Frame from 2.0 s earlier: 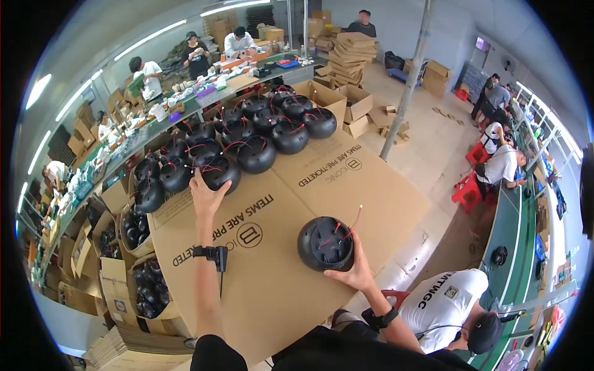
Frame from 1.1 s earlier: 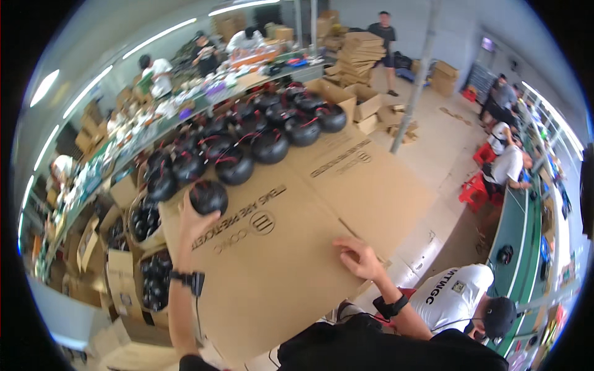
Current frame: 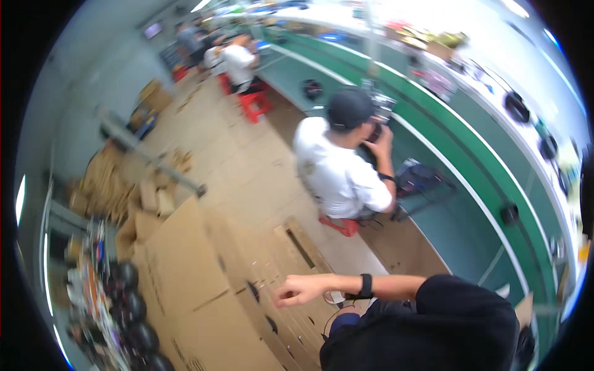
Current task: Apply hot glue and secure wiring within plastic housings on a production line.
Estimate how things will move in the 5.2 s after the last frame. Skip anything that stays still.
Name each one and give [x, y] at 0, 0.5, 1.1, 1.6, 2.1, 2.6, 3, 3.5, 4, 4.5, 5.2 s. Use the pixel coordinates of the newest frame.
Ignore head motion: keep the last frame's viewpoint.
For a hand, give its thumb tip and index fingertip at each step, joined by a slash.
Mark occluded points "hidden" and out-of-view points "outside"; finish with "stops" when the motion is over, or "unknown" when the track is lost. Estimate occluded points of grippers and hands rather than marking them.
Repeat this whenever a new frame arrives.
black round plastic housing with wires: [509, 214] [509, 214] [509, 214] [508, 216] [484, 270] [493, 269] [495, 265] [495, 264] [490, 269] [483, 277] [497, 269]
white hot glue gun: hidden [500, 291] [498, 291] [511, 314] [522, 288] [501, 290] [493, 285] [491, 288] stops
left hand: [200, 318]/[186, 313] [346, 271]/[341, 265] [495, 218]/[498, 195] [504, 223]/[507, 203] [477, 281]/[474, 257] [487, 260]/[489, 257] [489, 261]/[490, 258] [488, 261]/[490, 258] [481, 268]/[485, 263] [476, 281]/[477, 259] [491, 264]/[494, 262]
right hand: [282, 304]/[279, 304] [459, 275]/[456, 272] [480, 306]/[493, 300] [488, 325]/[489, 322] [506, 301]/[505, 297] [496, 303]/[495, 300] [490, 298]/[491, 294] [490, 299]/[491, 296] [490, 301]/[492, 297] stops

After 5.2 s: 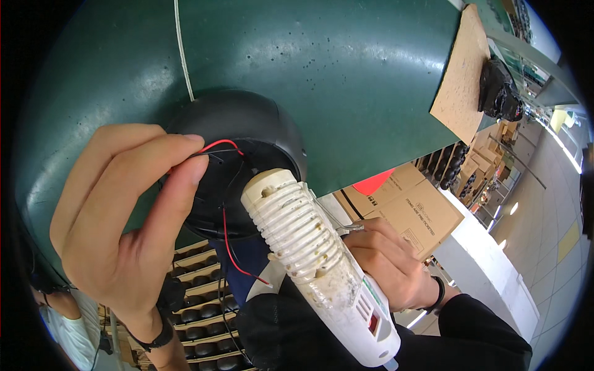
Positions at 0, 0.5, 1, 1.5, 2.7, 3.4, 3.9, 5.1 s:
black round plastic housing with wires: [237, 162] [232, 165] [233, 161] [228, 166] [231, 155] [171, 266] outside outside
white hot glue gun: [320, 266] [324, 265] [331, 262] [335, 270] [412, 236] [360, 29] hidden [394, 81]
left hand: [180, 166]/[179, 145] [179, 164]/[178, 144] [196, 235]/[196, 218] [192, 209]/[188, 186] [207, 228]/[155, 140] [220, 269]/[135, 278] outside outside
right hand: [344, 269]/[345, 251] [345, 275]/[350, 254] [351, 273]/[359, 253] [351, 279]/[358, 259] [400, 281]/[401, 253] [358, 54]/[368, 27] [331, 50]/[342, 29] [247, 205]/[239, 199]

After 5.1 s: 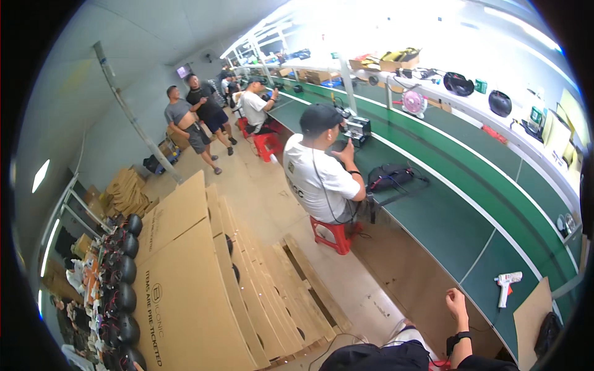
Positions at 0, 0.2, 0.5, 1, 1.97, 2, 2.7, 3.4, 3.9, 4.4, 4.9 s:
left hand: [232, 303]/[179, 354] [138, 362]/outside [157, 345]/[139, 348] [386, 256]/[380, 244] [422, 238]/[418, 224] [421, 238]/[417, 224] [424, 234]/[421, 221] [429, 237]/[423, 223] stops
right hand: [449, 297]/[449, 294] [461, 301]/[461, 299] [475, 308]/[474, 317] [457, 317]/[457, 322] [455, 277]/[459, 264] [455, 277]/[458, 264] [457, 277]/[461, 263] [459, 281]/[462, 268] unknown

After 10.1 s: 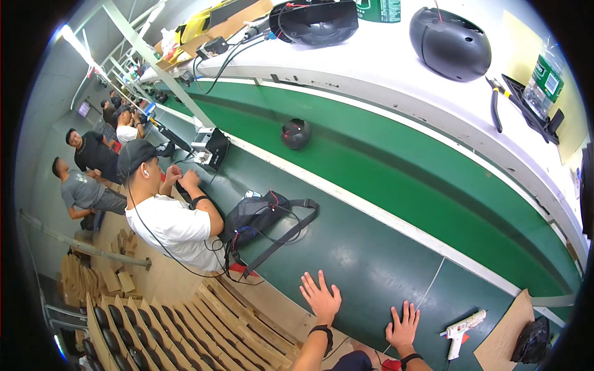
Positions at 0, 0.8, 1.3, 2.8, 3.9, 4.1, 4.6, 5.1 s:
black round plastic housing with wires: [296, 134] [296, 134] [296, 134] [412, 281] [423, 317] [410, 326] [406, 323] [401, 326]
white hot glue gun: [463, 329] [463, 329] [463, 329] [463, 329] [477, 346] [461, 357] outside [388, 360]
left hand: [332, 287]/[319, 272] [334, 287]/[321, 271] [334, 288]/[321, 273] [323, 285]/[311, 271] [411, 297]/[418, 281] [387, 332]/[383, 305] [398, 317]/[401, 313] [399, 324]/[396, 320]
right hand: [390, 326]/[393, 309] [393, 326]/[395, 310] [394, 325]/[396, 309] [388, 310]/[409, 276] [455, 352]/[466, 343] outside/[454, 360] outside outside

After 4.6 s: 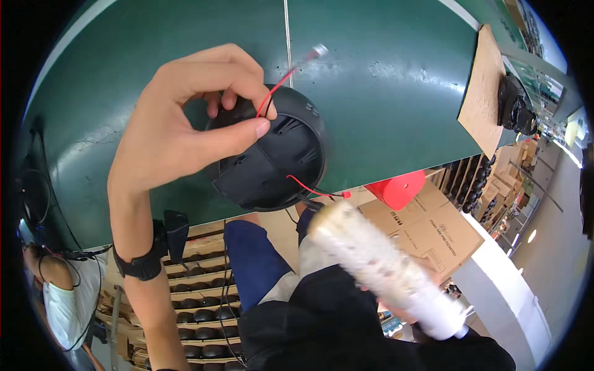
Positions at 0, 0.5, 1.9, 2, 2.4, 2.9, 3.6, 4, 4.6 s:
black round plastic housing with wires: [269, 148] [277, 156] [267, 163] [280, 163] [278, 163] [284, 163] [280, 163] [278, 151] [241, 191]
white hot glue gun: [385, 269] [312, 263] [347, 263] [345, 263] [332, 259] [336, 250] [361, 259] [426, 262] [378, 34]
left hand: [248, 129]/[244, 114] [267, 144]/[253, 139] [267, 233]/[186, 158] [243, 244]/[170, 171] [294, 160]/[293, 111] [286, 129]/[286, 118] [239, 167]/[250, 139] [257, 218]/[219, 138] [286, 230]/[197, 218]
right hand: [378, 291]/[373, 265] [335, 282]/[335, 259] [353, 286]/[357, 261] [353, 285]/[357, 260] [347, 275]/[353, 254] [342, 271]/[350, 254] [361, 285]/[369, 258] [407, 280]/[414, 255] [385, 61]/[394, 37]

